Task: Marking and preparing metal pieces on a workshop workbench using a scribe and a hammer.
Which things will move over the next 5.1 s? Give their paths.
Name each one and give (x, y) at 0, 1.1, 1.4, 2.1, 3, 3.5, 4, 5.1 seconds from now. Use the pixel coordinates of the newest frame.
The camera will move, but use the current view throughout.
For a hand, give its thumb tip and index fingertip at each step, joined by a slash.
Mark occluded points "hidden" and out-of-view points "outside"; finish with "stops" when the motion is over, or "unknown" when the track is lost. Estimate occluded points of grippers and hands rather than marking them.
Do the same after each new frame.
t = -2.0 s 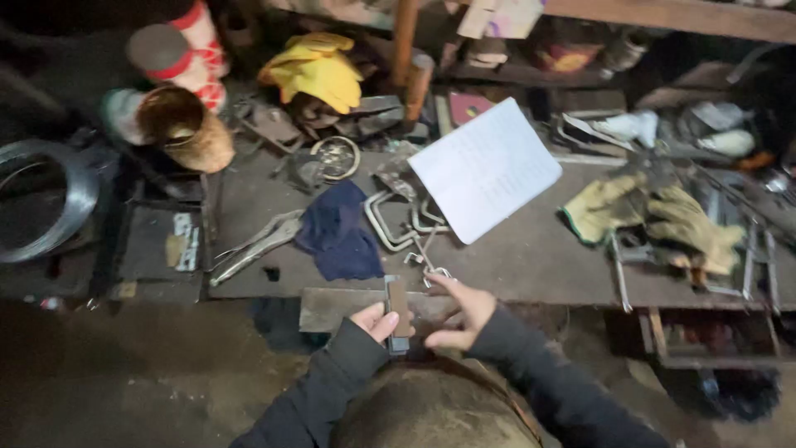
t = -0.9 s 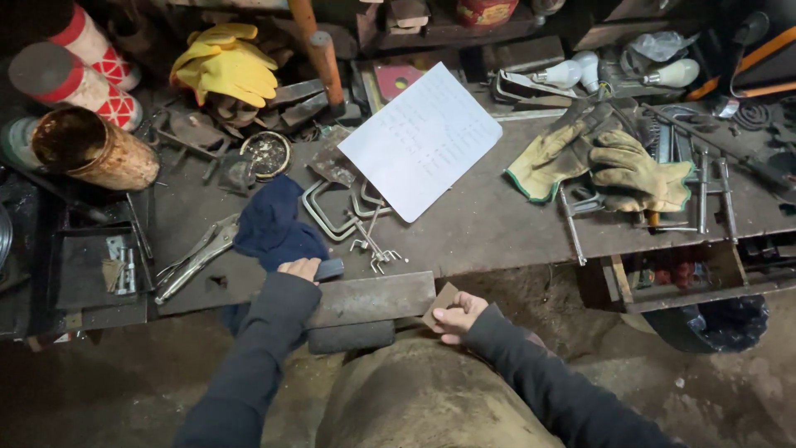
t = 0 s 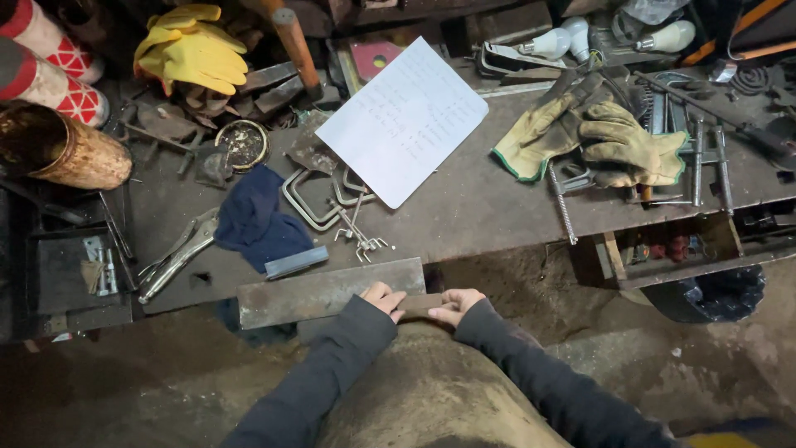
small rusty brown metal piece: (420, 304) (406, 302) (404, 299) (401, 300) hidden hidden hidden hidden
tan leather work glove: (632, 147) (632, 147) (632, 147) (632, 147) (632, 147) (632, 147) (630, 140) (646, 116)
left hand: (401, 314)/(403, 293) (389, 314)/(386, 296) stops
right hand: (432, 314)/(436, 307) (417, 312)/(426, 306) (414, 309)/(427, 305) (406, 311)/(415, 299) (620, 42)/(625, 63) (529, 142)/(534, 143) (672, 156)/(692, 136) outside

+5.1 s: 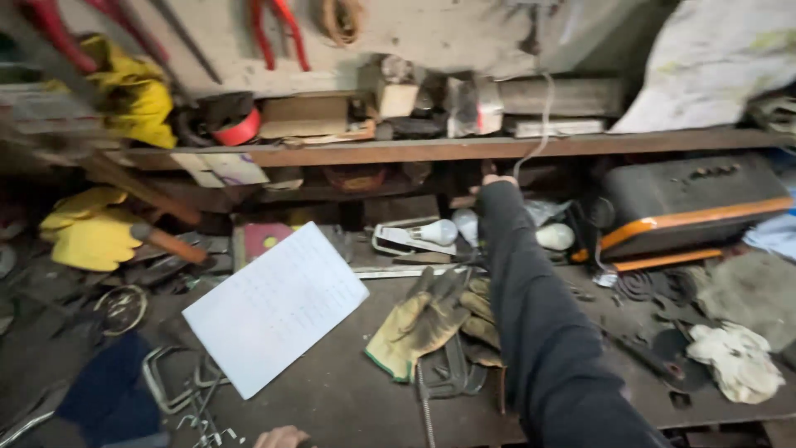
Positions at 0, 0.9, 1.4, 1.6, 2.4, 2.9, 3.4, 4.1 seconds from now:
wooden box with sliding lid: hidden (353, 372) (323, 380) (311, 395) (301, 406) (307, 398) (318, 401) (426, 233)
thin steel scribe punch: hidden hidden hidden hidden hidden (333, 402) (421, 355) (482, 442)
left hand: (311, 431)/(304, 418) (326, 410)/(327, 381) (271, 422)/(253, 408) (270, 432)/outside outside outside outside/(257, 447) (414, 286)/(380, 220)
right hand: (456, 190)/(466, 191) (359, 431)/(380, 431) (357, 364)/(368, 341) (342, 437)/(308, 350) (326, 428)/(337, 401) (353, 387)/(371, 370) (449, 365)/(446, 378) outside

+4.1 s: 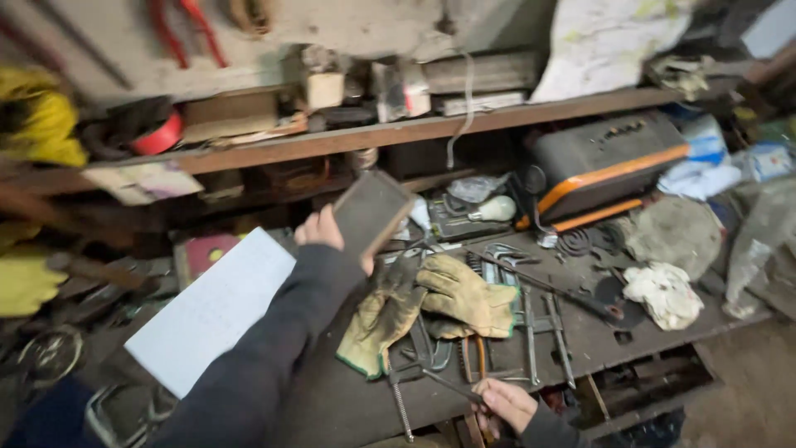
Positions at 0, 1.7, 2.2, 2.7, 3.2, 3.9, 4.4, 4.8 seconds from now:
wooden box with sliding lid: (369, 214) (454, 153) (454, 153) (454, 153) (454, 153) hidden hidden hidden
thin steel scribe punch: (455, 387) hidden hidden hidden outside outside outside outside
cross-peen hammer with wooden handle: hidden outside outside (638, 69) outside outside outside outside
right hand: (488, 392)/(480, 407) outside outside (664, 18)/outside outside outside outside outside

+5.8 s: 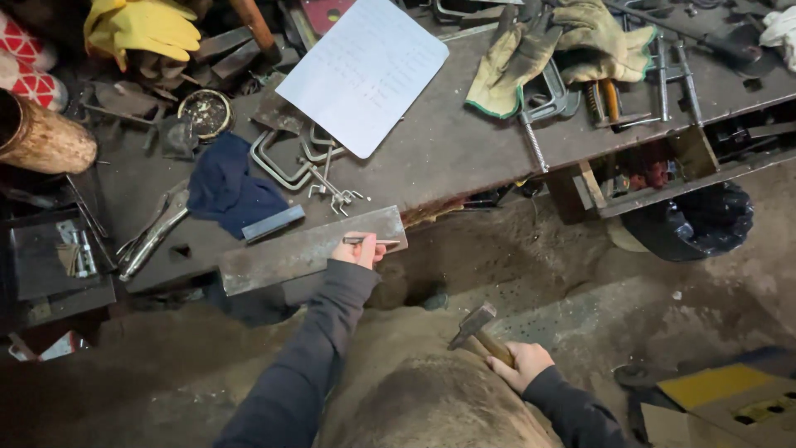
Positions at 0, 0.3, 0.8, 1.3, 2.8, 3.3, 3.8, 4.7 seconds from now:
thin steel scribe punch: (369, 241) (370, 241) (371, 241) (371, 241) hidden (356, 256) (353, 267) (365, 238)
cross-peen hammer with wooden handle: (489, 342) (496, 342) (494, 339) (492, 336) (444, 267) (482, 255) (430, 215) (432, 208)
left hand: (371, 238)/(373, 240) (371, 238)/(372, 239) (373, 239)/(374, 240) (374, 240)/(374, 240) (412, 248)/(406, 241) (372, 246)/(373, 242) (361, 261)/(362, 253) (370, 237)/(375, 233)
right hand: (488, 361)/(501, 362) (497, 360)/(508, 361) (494, 357)/(505, 356) (492, 354)/(505, 354) (453, 281)/(453, 262) (458, 287)/(478, 271) (401, 247)/(430, 227) (401, 242)/(434, 218)

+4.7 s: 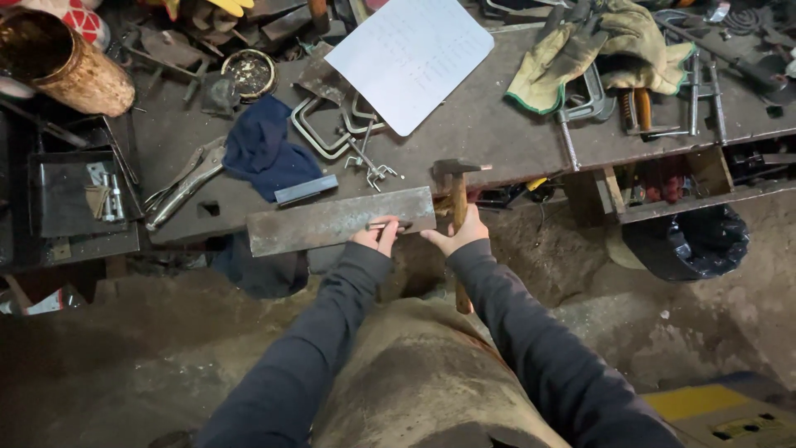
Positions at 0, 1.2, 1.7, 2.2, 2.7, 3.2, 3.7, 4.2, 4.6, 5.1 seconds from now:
thin steel scribe punch: (387, 225) (389, 226) (405, 225) (416, 226) (404, 221) (345, 229) (372, 220) (372, 221) stops
cross-peen hammer with wooden handle: (459, 203) (459, 202) (482, 226) (486, 238) (454, 219) (436, 201) (499, 240) (505, 249) (500, 250) (498, 247)
left hand: (392, 225)/(396, 221) (397, 224)/(399, 218) (415, 224)/(410, 221) (418, 228)/(411, 229) (411, 224)/(406, 226) (353, 225)/(355, 225) (379, 220)/(381, 217) (380, 220)/(382, 217) (378, 221)/(380, 219) (386, 223)/(385, 220)
right hand: (423, 233)/(458, 214) (424, 231)/(457, 208) (468, 246)/(478, 232) (485, 268)/(489, 236) (428, 251)/(455, 218) (414, 232)/(443, 213) (469, 265)/(494, 254) (480, 270)/(501, 262) (477, 270)/(496, 264) (485, 264)/(495, 257)

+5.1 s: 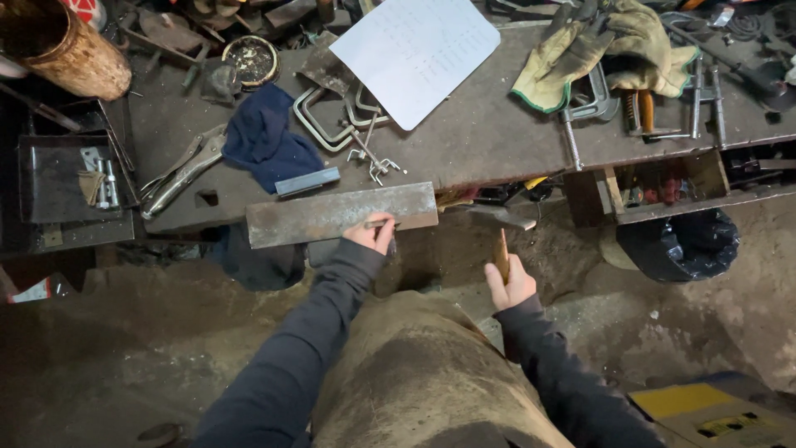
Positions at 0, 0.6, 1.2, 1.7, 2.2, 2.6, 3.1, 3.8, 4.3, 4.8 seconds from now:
small rusty brown metal piece: (419, 220) (419, 220) (419, 220) (455, 223) (453, 152) stops
small blue-gray metal piece: (307, 182) (307, 182) (307, 182) (307, 182) (323, 183) (317, 183) (336, 199) (301, 169) (294, 171) (407, 232)
small dark gray metal piece: hidden hidden hidden hidden hidden hidden (346, 186) (316, 156) (310, 164) (310, 164)
thin steel scribe punch: (379, 223) (409, 222) (390, 238) (342, 205) (292, 170) (292, 181) (278, 171) (258, 156) (267, 161) (376, 214)
cross-peen hammer with wooden handle: (501, 250) (457, 232) (493, 242) (542, 265) (541, 262) (513, 266) (505, 263) (507, 263) (506, 263) (500, 240)
left hand: (390, 222)/(389, 218) (410, 226)/(406, 221) (396, 232)/(394, 221) (444, 232)/(439, 230) (325, 194)/(302, 180) (313, 208)/(304, 204) (318, 201)/(308, 197) (285, 177)/(276, 173) (292, 187)/(280, 181) (399, 243)/(386, 229)
right hand: (489, 266)/(498, 260) (469, 261)/(472, 240) (464, 268)/(482, 257) (511, 286)/(531, 275) (509, 284)/(528, 275) (483, 290)/(501, 277) (476, 289)/(493, 279) (480, 291)/(496, 278) (480, 290)/(496, 277) (469, 271)/(486, 256)

